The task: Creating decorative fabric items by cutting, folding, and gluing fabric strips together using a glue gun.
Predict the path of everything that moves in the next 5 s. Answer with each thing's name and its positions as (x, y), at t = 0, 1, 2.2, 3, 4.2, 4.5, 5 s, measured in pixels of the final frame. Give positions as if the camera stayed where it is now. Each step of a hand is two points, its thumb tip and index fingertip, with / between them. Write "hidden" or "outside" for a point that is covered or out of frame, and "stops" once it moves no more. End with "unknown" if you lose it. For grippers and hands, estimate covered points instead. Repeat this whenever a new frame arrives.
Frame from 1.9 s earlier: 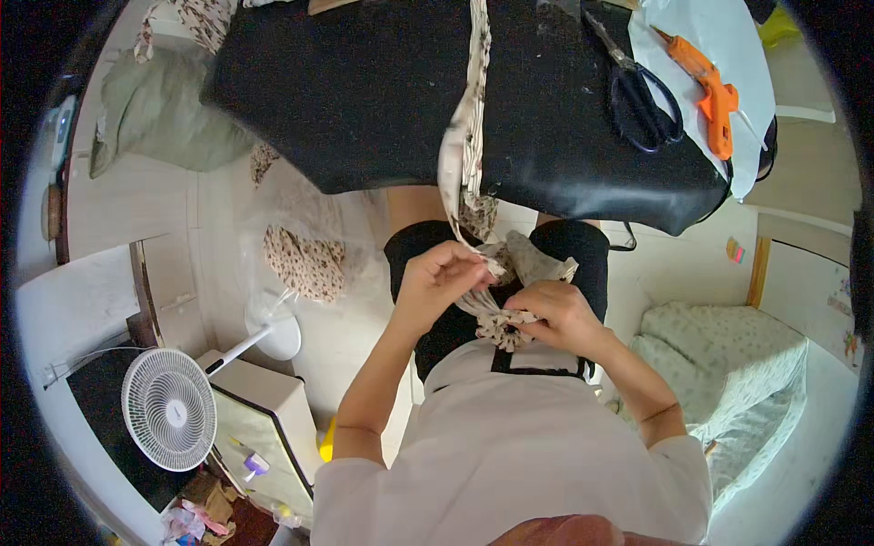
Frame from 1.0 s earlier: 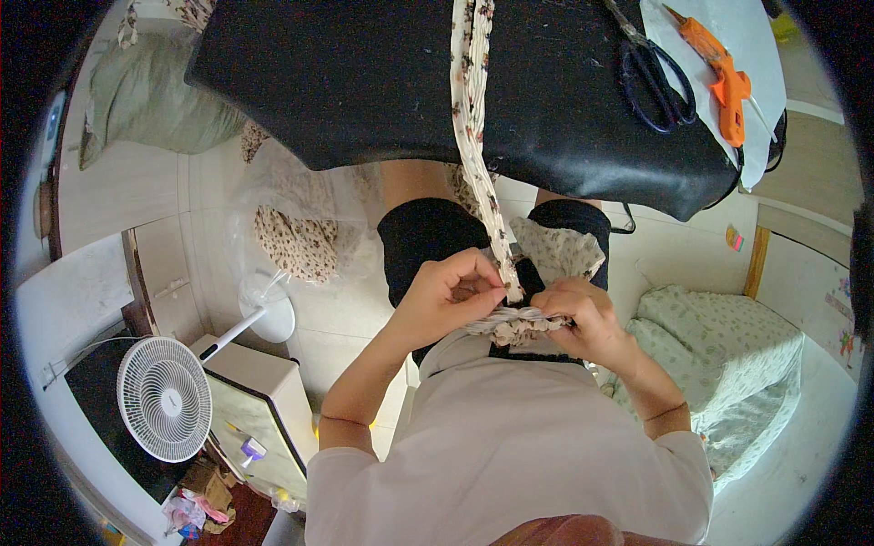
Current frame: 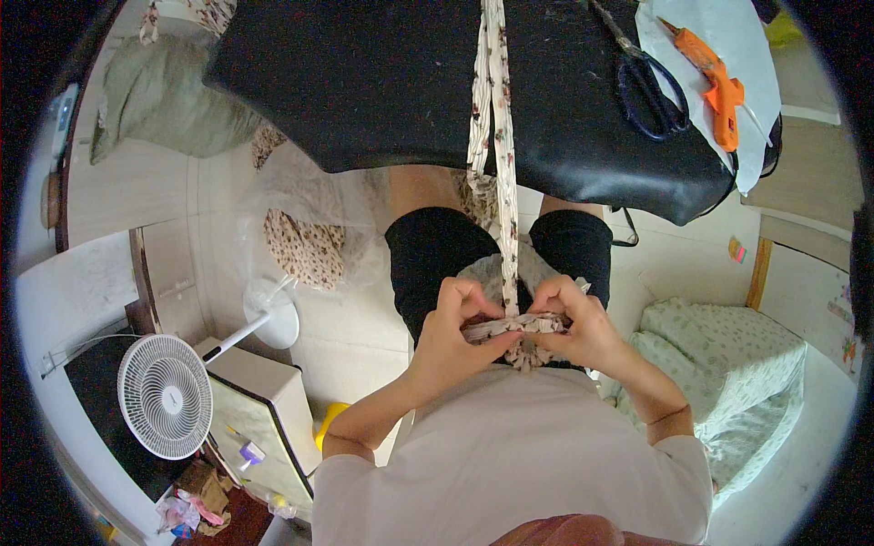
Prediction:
long floral fabric strip: (503, 143) (533, 167) (516, 138) (523, 135) (522, 124) (517, 127) (490, 97)
floral scrunchie with bow tails: (524, 334) (527, 370) (514, 293) (505, 304) (517, 325) (502, 324) (493, 285)
left hand: (514, 336)/(478, 299) (523, 334)/(504, 304) (507, 313)/(496, 295) (519, 294)/(497, 284) (525, 334)/(494, 321) (518, 319)/(482, 316) (496, 254)/(473, 262)
right hand: (529, 332)/(540, 302) (558, 351)/(547, 344) (524, 311)/(523, 304) (543, 314)/(541, 303) (539, 314)/(550, 302) (536, 318)/(542, 311) (531, 295)/(522, 279)

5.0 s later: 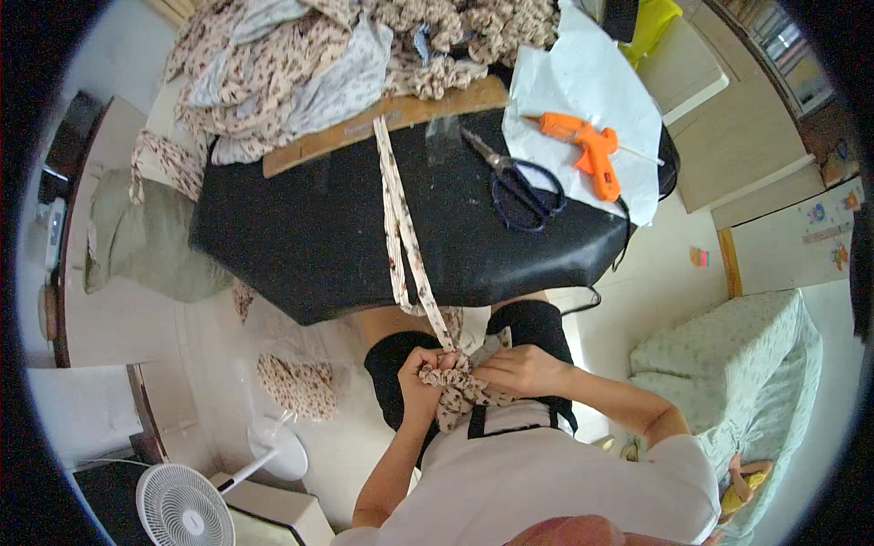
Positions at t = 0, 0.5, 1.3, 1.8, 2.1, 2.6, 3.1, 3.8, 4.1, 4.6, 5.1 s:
dark blue scissors: (513, 180) (513, 180) (553, 334) (530, 360) (515, 369) (516, 370) (503, 341) (531, 187) (517, 189) stops
long floral fabric strip: (408, 239) (410, 231) (414, 264) (421, 271) (421, 275) (421, 271) (403, 223) stops
floral scrunchie with bow tails: (457, 384) (458, 374) (449, 420) (454, 425) (450, 426) (453, 427) (460, 420) (458, 409) (457, 406) (448, 407) (462, 411)
left hand: (453, 358)/(436, 369) (449, 356)/(432, 362) (466, 403)/(440, 415) (466, 404)/(444, 419) (465, 404)/(442, 420) (468, 404)/(444, 420) (476, 402)/(450, 413) (475, 387)/(446, 401) (474, 379)/(442, 396) (455, 370)/(433, 364) (477, 394)/(448, 402)
right hand: (492, 383)/(479, 372) (563, 202)/(568, 184) (561, 384)/(541, 332) (530, 398)/(551, 359) (518, 406)/(547, 364) (518, 404)/(548, 364) (517, 371)/(536, 339) (544, 222)/(558, 193) (491, 379)/(463, 353) (485, 378)/(466, 366) (478, 379)/(453, 365)

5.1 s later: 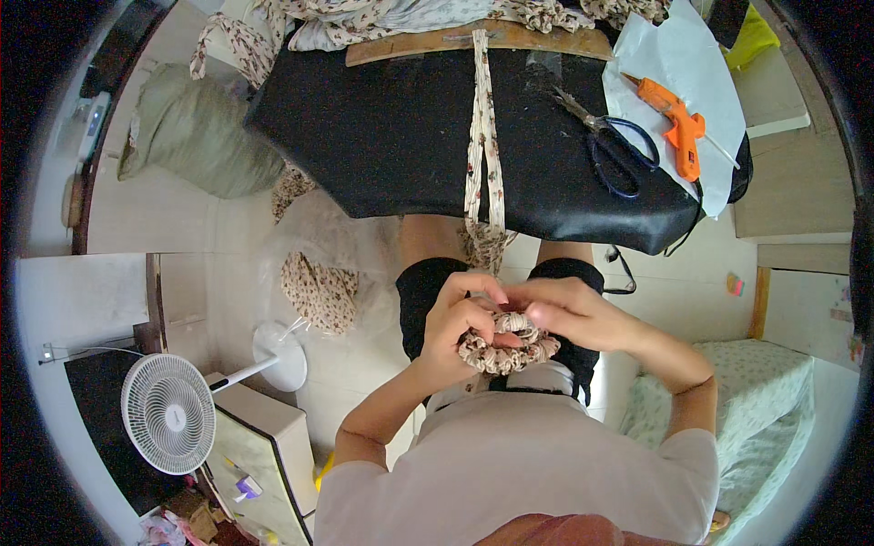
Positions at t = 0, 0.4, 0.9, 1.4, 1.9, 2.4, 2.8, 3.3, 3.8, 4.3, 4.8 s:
floral scrunchie with bow tails: (507, 344) (478, 347) (407, 363) (379, 361) (319, 351) (326, 297) (316, 288) (317, 298) stops
floral scrunchie: hidden hidden hidden hidden hidden (537, 7) (523, 11) (535, 147) (534, 232) (571, 231) (566, 247)
left hand: (517, 334)/(488, 333) (499, 340)/(474, 325) (402, 374)/(393, 356) (374, 376)/(367, 375) (276, 339)/(279, 335) (307, 240)/(302, 242) (327, 293)/(324, 288) (468, 217)/(470, 169) (509, 234)/(500, 208) (501, 252)/(483, 244) (502, 275)/(487, 278)
right hand: (527, 316)/(501, 296) (497, 349)/(493, 329) (434, 347)/(423, 330) (411, 387)/(402, 367) (480, 324)/(477, 317) (605, 219)/(602, 212) (554, 23)/(554, 12) (572, 175)/(562, 149) (564, 261)/(576, 224) (632, 221)/(609, 201) (631, 223)/(596, 211)

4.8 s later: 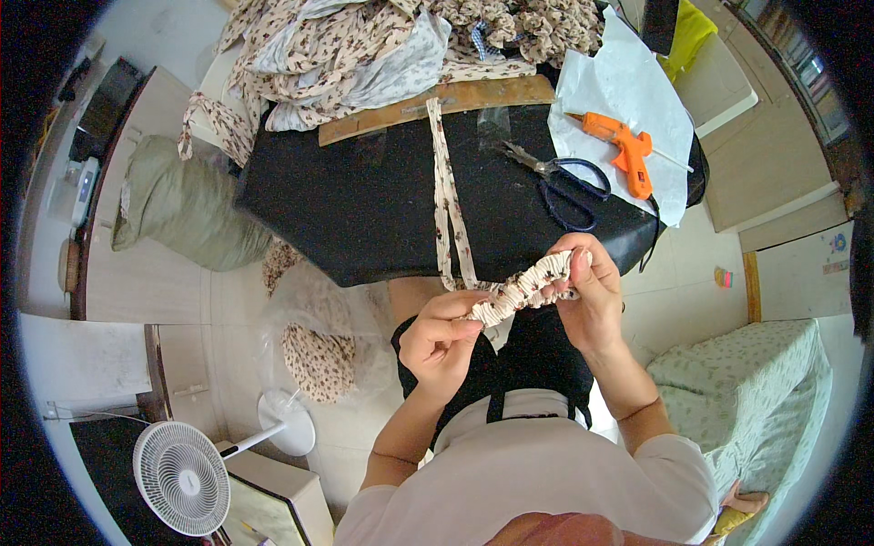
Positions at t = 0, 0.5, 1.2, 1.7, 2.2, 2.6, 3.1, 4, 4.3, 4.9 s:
floral scrunchie: (526, 288) (523, 313) (524, 304) (524, 312) (508, 301) (494, 320) (509, 308) (523, 304) (523, 323) (514, 325)
left hand: (480, 320)/(466, 325) (527, 343)/(500, 298) (473, 302)/(455, 304) (479, 286)/(471, 292) (494, 312)/(484, 311) (450, 285)/(457, 303) (450, 282)/(484, 275) (503, 295)/(499, 288) (511, 302)/(507, 308) (496, 312)/(497, 308)
right hand: (586, 254)/(555, 249) (553, 277)/(521, 265) (574, 226)/(541, 243) (546, 270)/(519, 262) (557, 285)/(533, 251) (573, 252)/(564, 261) (552, 275)/(546, 268) (562, 276)/(562, 250) (537, 267)/(527, 254) (544, 325)/(540, 299)

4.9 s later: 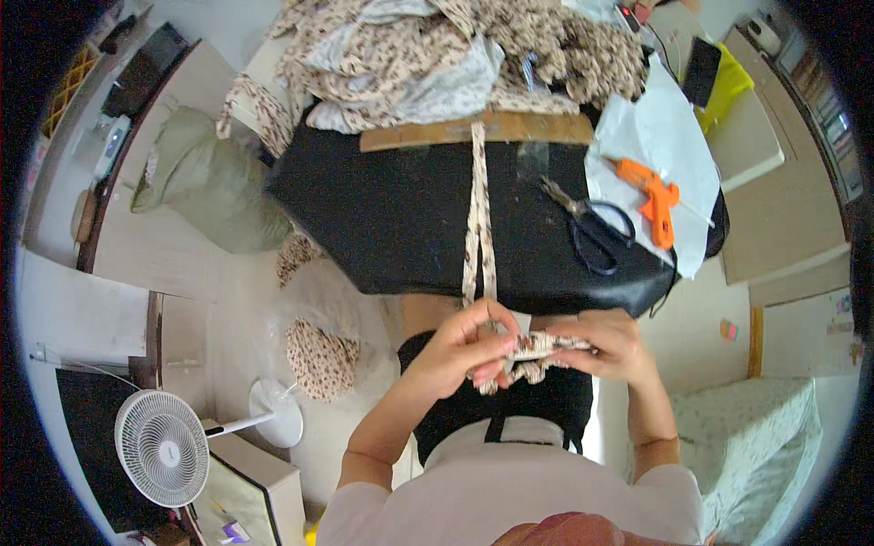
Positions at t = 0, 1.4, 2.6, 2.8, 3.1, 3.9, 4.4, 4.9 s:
floral scrunchie: (530, 355) (545, 319) (551, 311) (551, 311) (556, 309) (559, 325) (556, 389) (561, 396)
wide floral fabric piece: hidden (446, 2) (255, 1) (157, 77) (174, 243) (301, 338) (486, 381) (529, 378)
left hand: (512, 340)/(513, 336) (509, 64)/(489, 53) unknown
right hand: (555, 357)/(555, 332) (551, 313)/(555, 305) (552, 298)/(556, 295) (556, 296)/(557, 293) (558, 300)/(562, 294) (562, 316)/(564, 308) (569, 399)/(568, 385) (574, 402)/(581, 393)

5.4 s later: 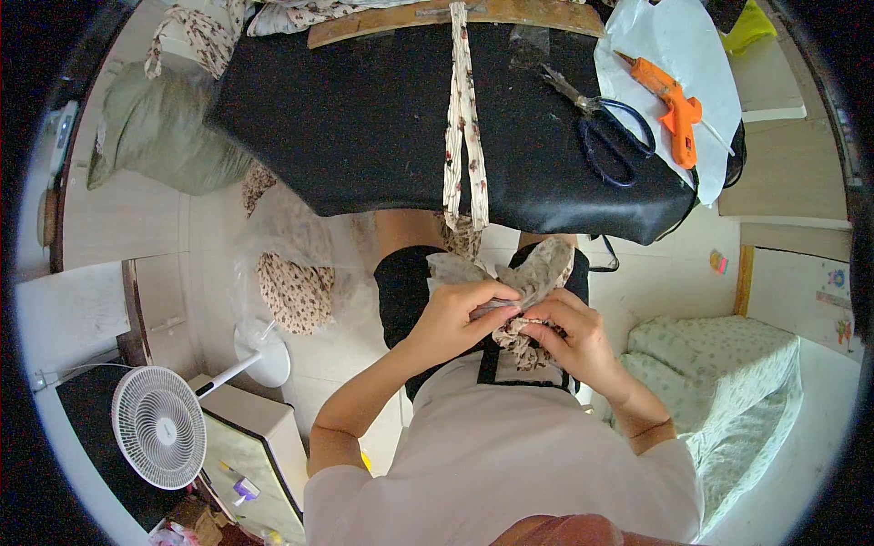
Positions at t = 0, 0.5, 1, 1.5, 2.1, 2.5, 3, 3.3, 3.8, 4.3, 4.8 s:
long floral fabric strip: (470, 120) (470, 120) (470, 120) (470, 120) (471, 132) (479, 150) (480, 155) (479, 156) (494, 157) (505, 163) (503, 159)
floral scrunchie: (526, 340) (519, 334) (527, 376) (495, 317) (481, 313) (497, 328) (498, 327) (504, 328) (514, 345) (504, 353) (535, 325)
wide floral fabric piece: (511, 289) (503, 296) (514, 319) (487, 287) (479, 290) (486, 311) (492, 310) (509, 304) (512, 308) (486, 311) (500, 302)
left hand: (511, 313)/(514, 301) (520, 329)/(516, 300) (513, 368)/(520, 351) (490, 297)/(485, 284) (479, 246)/(476, 235) (490, 276)/(495, 273) (493, 284)/(493, 281) (494, 302)/(492, 275) (507, 318)/(485, 278) (508, 311)/(488, 281) (517, 321)/(535, 295)
right hand: (525, 332)/(532, 321) (526, 320)/(533, 309) (533, 366)/(514, 313) (504, 299)/(508, 282) (504, 299)/(506, 286) (517, 324)/(528, 305) (517, 323)/(529, 305) (518, 318)/(532, 299) (524, 326)/(533, 294) (520, 327)/(515, 330) (538, 315)/(533, 296)

